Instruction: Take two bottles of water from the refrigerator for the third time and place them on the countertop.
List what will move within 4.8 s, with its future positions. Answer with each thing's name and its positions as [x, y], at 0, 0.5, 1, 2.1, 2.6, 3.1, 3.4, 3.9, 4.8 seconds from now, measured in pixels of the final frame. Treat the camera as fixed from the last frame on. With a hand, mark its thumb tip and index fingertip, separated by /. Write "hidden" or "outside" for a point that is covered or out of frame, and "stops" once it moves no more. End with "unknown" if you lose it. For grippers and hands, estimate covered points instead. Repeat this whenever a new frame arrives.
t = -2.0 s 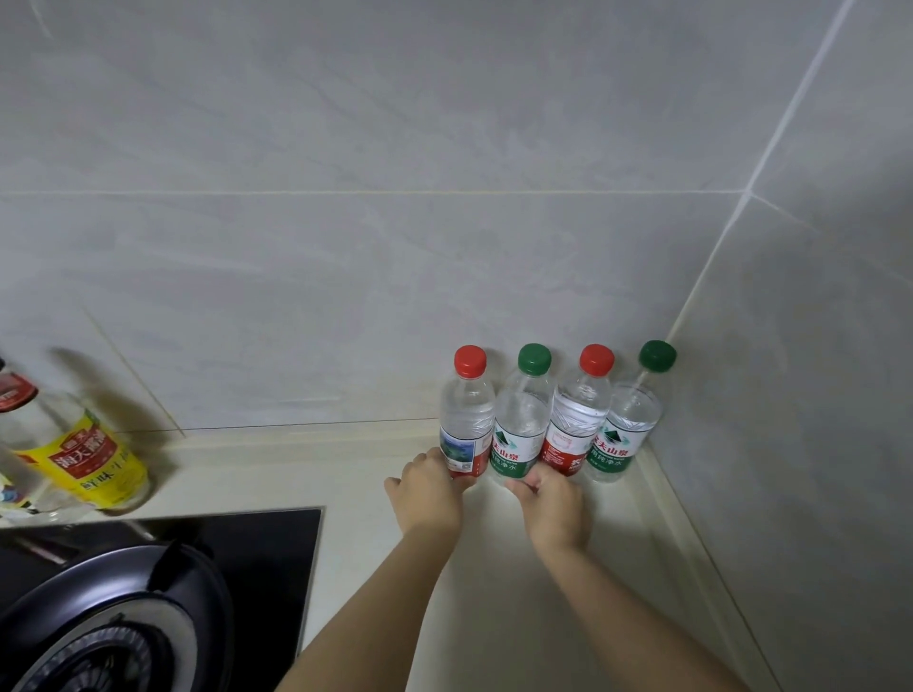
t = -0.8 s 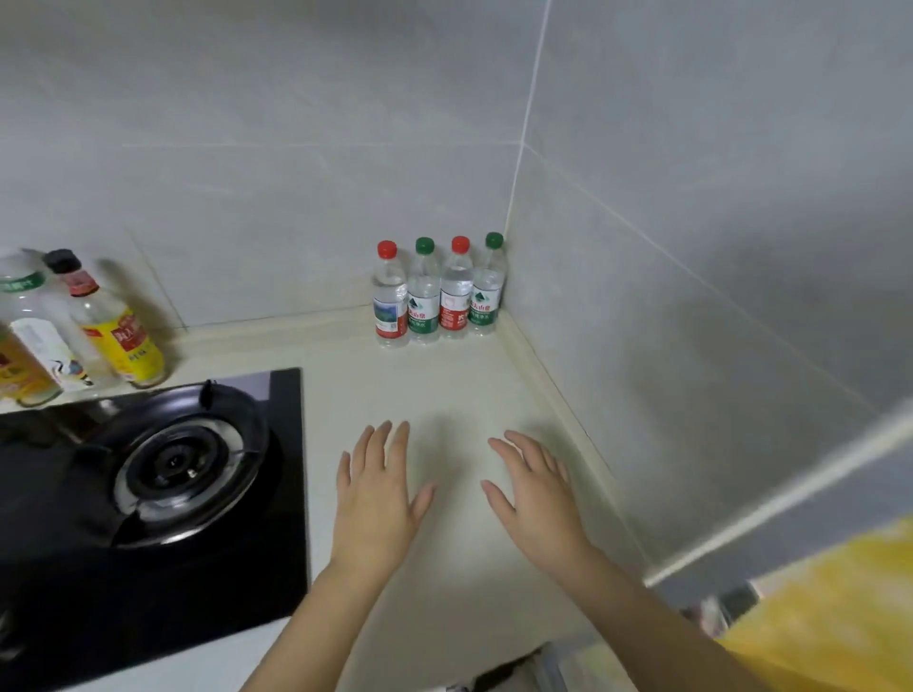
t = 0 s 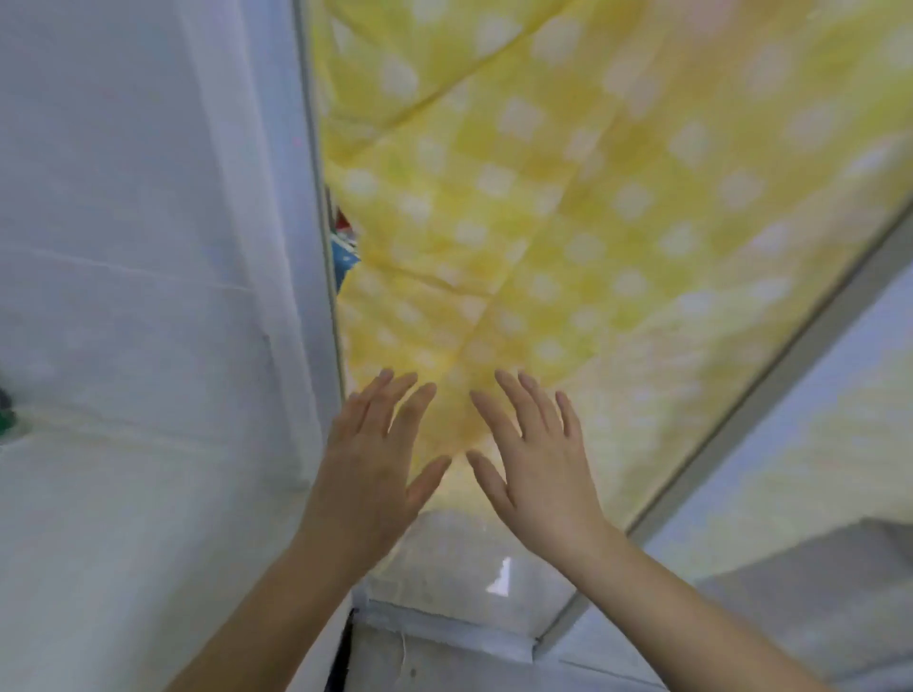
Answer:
left hand: [447, 451]/[428, 388] outside outside unknown
right hand: [474, 448]/[479, 393] outside outside unknown

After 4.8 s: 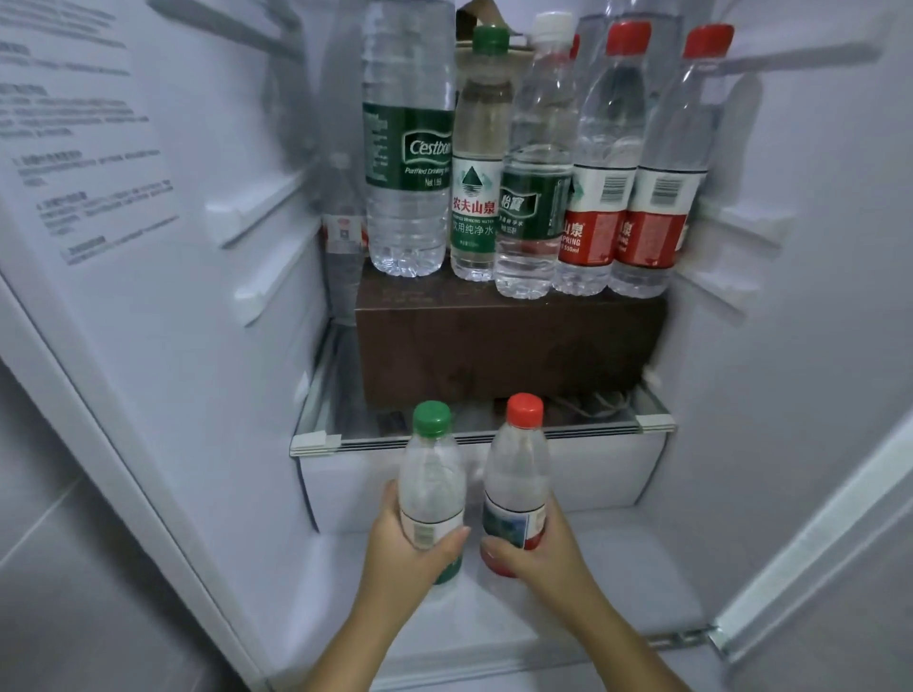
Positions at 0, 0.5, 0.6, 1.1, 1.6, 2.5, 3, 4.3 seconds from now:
green-capped water bottle: [432, 497] [437, 491] [435, 485] [365, 568] outside hidden hidden hidden
red-capped water bottle with landscape label: [516, 488] [522, 484] [522, 481] [498, 524] outside hidden hidden hidden
left hand: [469, 535]/[431, 480] [467, 548]/[436, 508] [466, 545]/[436, 506] [439, 642]/[390, 595] outside unknown
right hand: [481, 545]/[504, 487] [480, 544]/[506, 505] [480, 541]/[504, 505] [477, 641]/[482, 563] outside unknown

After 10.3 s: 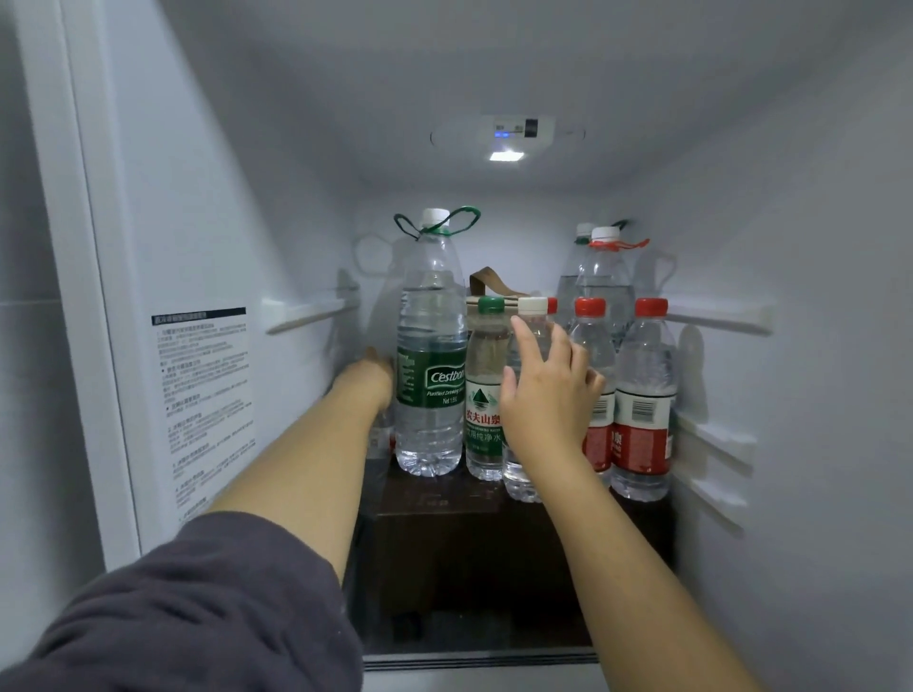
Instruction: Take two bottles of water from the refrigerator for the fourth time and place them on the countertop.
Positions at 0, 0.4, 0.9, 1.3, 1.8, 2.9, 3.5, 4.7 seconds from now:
white-capped water bottle with red and white label: [379, 439] [374, 447] [370, 473] [351, 499] [351, 513] [443, 411] [428, 411] outside
white-capped water bottle with dark green label: [522, 399] [522, 399] [522, 399] [522, 399] [522, 399] [527, 402] [517, 396] outside
left hand: [382, 385]/[382, 361] [374, 386]/[376, 377] [358, 423]/[367, 401] [360, 417]/[359, 402] [369, 417]/[351, 409] [470, 392]/[423, 361] [454, 439]/[418, 409] unknown
right hand: [511, 365]/[523, 311] [511, 365]/[523, 312] [512, 364]/[523, 313] [512, 367]/[524, 313] [511, 368]/[523, 315] [502, 353]/[548, 308] [486, 432]/[524, 401] outside

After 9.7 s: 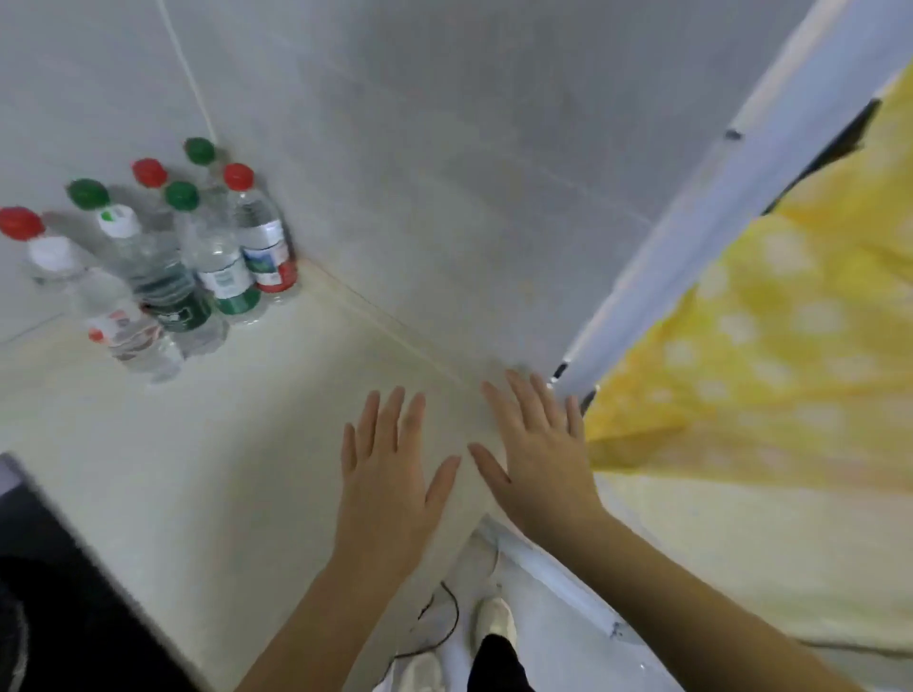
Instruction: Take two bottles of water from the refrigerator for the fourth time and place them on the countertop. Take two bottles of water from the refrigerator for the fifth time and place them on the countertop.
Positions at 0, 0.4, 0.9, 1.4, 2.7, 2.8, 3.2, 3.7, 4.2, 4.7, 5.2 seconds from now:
left hand: [452, 449]/[419, 397] outside unknown
right hand: [475, 439]/[491, 393] outside unknown

